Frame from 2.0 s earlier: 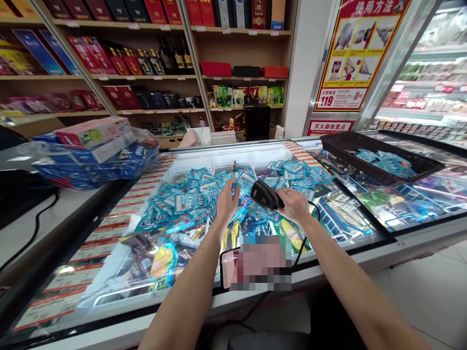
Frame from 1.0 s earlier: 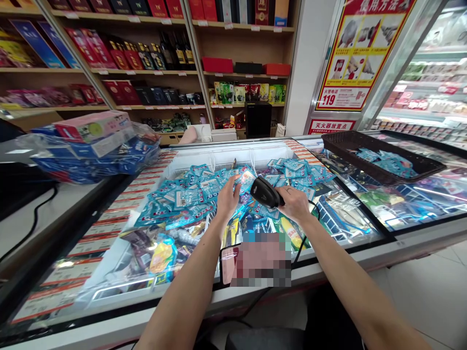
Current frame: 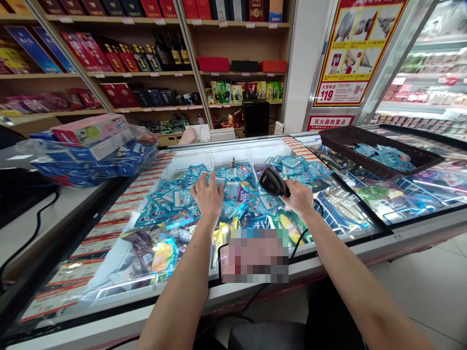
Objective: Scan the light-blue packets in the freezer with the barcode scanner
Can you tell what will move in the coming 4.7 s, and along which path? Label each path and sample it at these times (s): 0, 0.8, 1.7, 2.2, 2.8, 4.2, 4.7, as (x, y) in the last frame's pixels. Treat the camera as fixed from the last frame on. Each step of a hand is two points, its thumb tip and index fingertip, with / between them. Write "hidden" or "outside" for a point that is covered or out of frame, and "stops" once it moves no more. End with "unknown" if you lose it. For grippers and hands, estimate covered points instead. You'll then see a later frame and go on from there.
light-blue packet: hidden (252, 199) (247, 183) (246, 183) (247, 184) (244, 178) (214, 181)
left hand: (225, 185)/(219, 173) (258, 205)/(258, 192) (244, 189)/(239, 178) (242, 187)/(240, 177) (243, 187)/(242, 178) (237, 184)/(235, 176) (216, 184)/(207, 173)

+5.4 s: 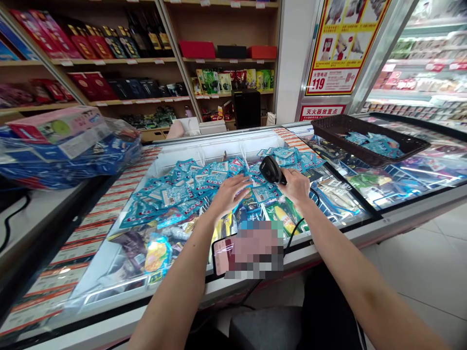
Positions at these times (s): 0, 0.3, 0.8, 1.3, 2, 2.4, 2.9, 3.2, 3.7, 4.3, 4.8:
black barcode scanner: (273, 171) (272, 172) (272, 173) (271, 172) (265, 178) (255, 181) (259, 175) (256, 180) (254, 182) (253, 183) (259, 178)
light-blue packet: hidden (251, 194) (242, 190) (243, 180) (234, 173) stops
left hand: (248, 192)/(254, 184) (259, 206)/(259, 195) (247, 194)/(251, 185) (248, 191)/(237, 175) (233, 180)/(231, 179) (233, 180)/(226, 170) (232, 179)/(226, 171) (232, 179)/(228, 173) (232, 179)/(230, 175) (233, 179)/(230, 174) (232, 179)/(226, 173)
right hand: (280, 179)/(280, 171) (278, 180)/(280, 171) (278, 181)/(279, 173) (278, 180)/(279, 173) (275, 185)/(271, 176) (265, 186)/(262, 177) (270, 181)/(266, 174) (268, 185)/(263, 178) (265, 186)/(262, 178) (264, 188)/(261, 180) (270, 183)/(266, 175)

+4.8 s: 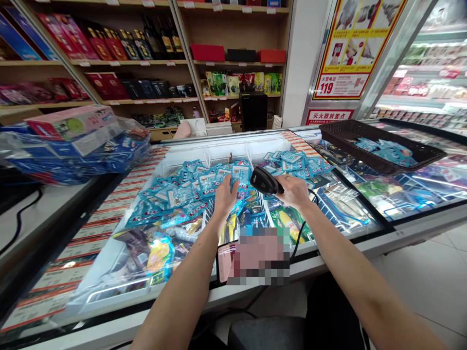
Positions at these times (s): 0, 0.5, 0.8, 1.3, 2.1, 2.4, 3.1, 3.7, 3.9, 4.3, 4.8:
black barcode scanner: (266, 182) (271, 179) (275, 174) (277, 173) (279, 171) (283, 168) (282, 169) (279, 171) (278, 171) (278, 172) (272, 177)
light-blue packet: (240, 175) (239, 174) (221, 175) hidden hidden hidden hidden hidden hidden hidden hidden
light-blue packet: hidden hidden hidden hidden hidden hidden (248, 185) (248, 186) (248, 188) (241, 174) (239, 170)
left hand: (239, 182)/(233, 175) (239, 181)/(230, 170) (219, 177)/(207, 166) (236, 186)/(236, 178) (258, 197)/(260, 180) (259, 187)/(258, 171) (242, 185)/(244, 182) (240, 181)/(237, 184) (240, 182)/(235, 178) (235, 179)/(230, 172) (236, 180)/(230, 178)
right hand: (277, 188)/(274, 180) (279, 186)/(279, 178) (283, 183)/(284, 176) (284, 182)/(286, 175) (286, 181)/(290, 174) (288, 179)/(293, 172) (287, 180)/(291, 173) (286, 182)/(290, 176) (286, 182)/(289, 176) (285, 182)/(288, 175) (279, 185)/(281, 178)

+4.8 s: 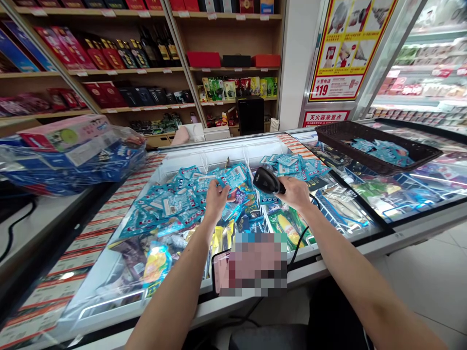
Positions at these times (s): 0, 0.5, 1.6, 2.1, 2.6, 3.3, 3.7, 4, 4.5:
black barcode scanner: (269, 182) (263, 184) (268, 179) (270, 179) (281, 170) (282, 169) (282, 169) (281, 170) (274, 175)
light-blue packet: (235, 176) (237, 178) (235, 178) (214, 181) hidden hidden hidden hidden hidden
light-blue packet: hidden hidden hidden hidden hidden hidden (257, 182) (256, 182) (249, 177)
left hand: (232, 186)/(226, 184) (233, 187)/(228, 184) (234, 188)/(225, 178) (220, 186)/(213, 173) (235, 193)/(237, 186) (248, 195)/(254, 184) (258, 181)/(255, 181) (263, 183)/(255, 182) (243, 186)/(239, 180)
right hand: (276, 190)/(277, 182) (272, 192)/(272, 184) (275, 188)/(276, 181) (277, 187)/(278, 179) (285, 181)/(291, 175) (286, 179)/(292, 174) (286, 179)/(292, 174) (285, 180)/(290, 174) (281, 185)/(284, 177)

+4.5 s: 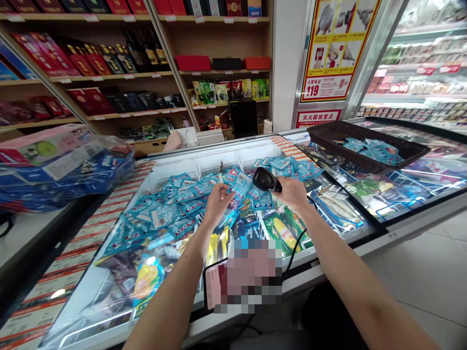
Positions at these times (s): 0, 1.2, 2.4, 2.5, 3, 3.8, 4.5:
black barcode scanner: (266, 181) (260, 188) (260, 188) (259, 188) (258, 188) (267, 179) (267, 180)
light-blue packet: (241, 184) (238, 186) (238, 187) (238, 186) (232, 183) (221, 182) hidden
left hand: (235, 194)/(231, 187) (232, 193)/(231, 184) (232, 193)/(232, 184) (230, 192)/(230, 183) (226, 191)/(225, 182) (224, 191)/(219, 178) (248, 203)/(253, 198)
right hand: (274, 190)/(277, 182) (267, 196)/(269, 187) (267, 195)/(269, 187) (267, 195)/(269, 187) (266, 196)/(267, 188) (274, 189)/(278, 182) (274, 189)/(279, 183)

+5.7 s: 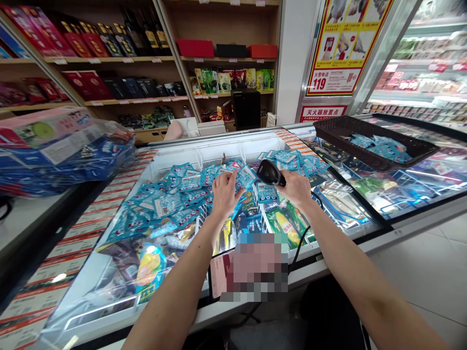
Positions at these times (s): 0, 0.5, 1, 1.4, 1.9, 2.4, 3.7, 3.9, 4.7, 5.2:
black barcode scanner: (271, 174) (270, 175) (267, 176) (265, 179) (263, 180) (263, 180) (268, 176) (271, 172) stops
light-blue packet: (246, 178) (242, 178) (234, 172) (235, 172) (236, 173) (236, 173) (230, 176) hidden hidden hidden
left hand: (245, 188)/(239, 171) (235, 183)/(233, 175) (231, 181)/(224, 175) (232, 181)/(225, 174) (232, 182)/(228, 175) (232, 182)/(229, 174) (242, 186)/(242, 179) (246, 187)/(248, 176) (256, 199)/(254, 190) (255, 197)/(255, 187)
right hand: (278, 184)/(282, 177) (277, 184)/(280, 177) (275, 187)/(278, 178) (273, 188)/(275, 180) (273, 189)/(273, 180) (273, 188)/(273, 180) (277, 184)/(278, 176) (279, 182)/(281, 174) stops

